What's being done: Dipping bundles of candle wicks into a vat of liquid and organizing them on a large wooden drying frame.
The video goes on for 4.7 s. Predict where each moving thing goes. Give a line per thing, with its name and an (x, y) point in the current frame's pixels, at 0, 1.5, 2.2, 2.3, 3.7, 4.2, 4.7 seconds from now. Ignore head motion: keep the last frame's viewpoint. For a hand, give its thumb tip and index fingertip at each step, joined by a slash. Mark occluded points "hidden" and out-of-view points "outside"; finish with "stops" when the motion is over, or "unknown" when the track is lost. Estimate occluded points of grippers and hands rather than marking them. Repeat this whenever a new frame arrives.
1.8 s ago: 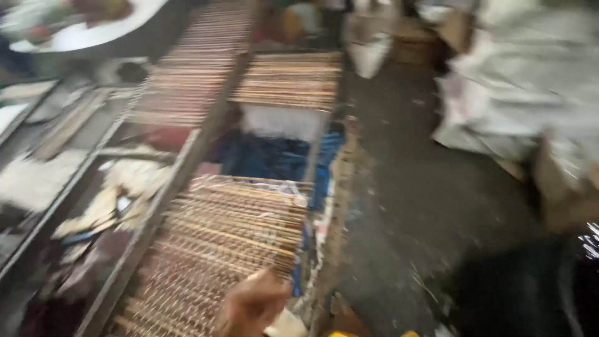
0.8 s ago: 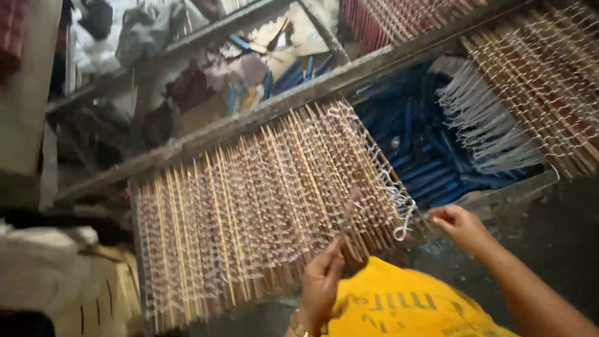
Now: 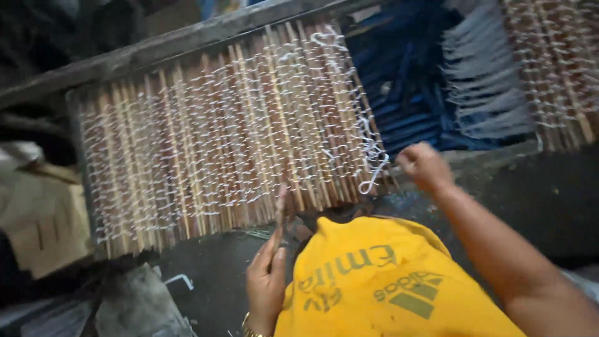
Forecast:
wooden stick coated with pink wax: (282, 201) (327, 188) (318, 194) (319, 196) (314, 200) (307, 189) (259, 116)
bunch of three wooden rods with hanging wicks: (522, 66) (522, 66) (522, 66) (522, 66) (522, 66) (516, 58) (575, 59)
left hand: (282, 250)/(279, 229) (326, 234)/(321, 216) (319, 237)/(315, 219) (321, 238)/(315, 220) (319, 241)/(313, 223) (310, 233)/(306, 219) (263, 185)/(279, 174)
right hand: (401, 160)/(403, 160) (497, 138)/(499, 135) (538, 135)/(539, 138) (512, 137)/(520, 125) (497, 114)/(504, 116) (504, 113)/(509, 120) (590, 146)/outside

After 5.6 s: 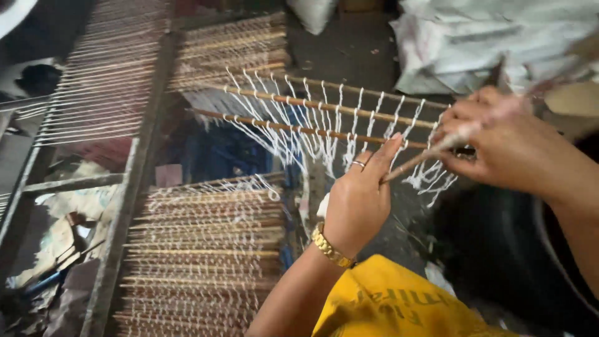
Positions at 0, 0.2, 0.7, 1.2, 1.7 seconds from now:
wooden stick coated with pink wax: (487, 122) (594, 282) outside outside outside
bunch of three wooden rods with hanging wicks: (335, 110) (378, 130) (488, 112) (497, 159) (533, 166)
left hand: (380, 172)/(397, 139) (445, 219)/(468, 201) (454, 307)/(480, 306) (484, 234)/(527, 208) (522, 240)/(557, 209)
right hand: (435, 162)/(436, 143) (496, 197)/(492, 178) outside outside outside

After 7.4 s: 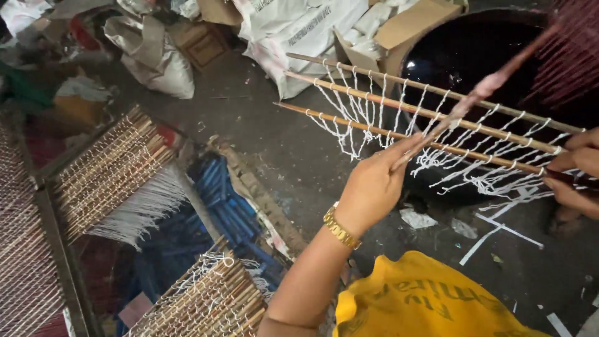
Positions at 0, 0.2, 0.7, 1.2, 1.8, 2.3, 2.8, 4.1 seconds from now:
wooden stick coated with pink wax: (482, 91) (482, 92) (352, 111) (305, 143) (351, 205) (347, 233) (344, 251) (351, 240)
bunch of three wooden rods with hanging wicks: (426, 113) (427, 117) (455, 123) (532, 52) (487, 90) (473, 109) (493, 75) (487, 85)
left hand: (400, 163)/(420, 133) (398, 165)/(414, 132) (343, 167)/(354, 148) (327, 183)/(334, 176) (362, 235)/(365, 233) (359, 264)/(363, 264) (360, 282)/(364, 282) (366, 274)/(373, 272)
right hand: (550, 180)/(553, 166) (549, 185)/(554, 168) (554, 194)/(558, 181) outside (545, 140)/(546, 139) (526, 157)/(527, 153) (551, 122)/(553, 117) (534, 130)/(539, 128)

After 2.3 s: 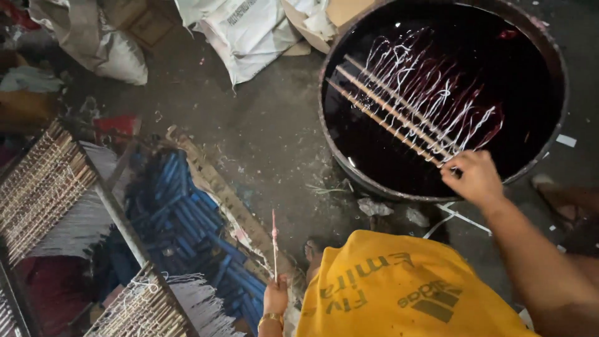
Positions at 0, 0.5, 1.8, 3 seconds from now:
wooden stick coated with pink wax: (275, 243) (274, 260) (278, 252) (341, 152)
bunch of three wooden rods with hanging wicks: (397, 115) (415, 77) (416, 84) (461, 27)
left hand: (283, 276)/(290, 273) (286, 292)/(292, 289) (287, 287)/(297, 283) (304, 195)/(314, 187)
right hand: (444, 172)/(447, 167) (469, 136)/(473, 129) (459, 138)/(465, 135) (536, 89)/(547, 82)

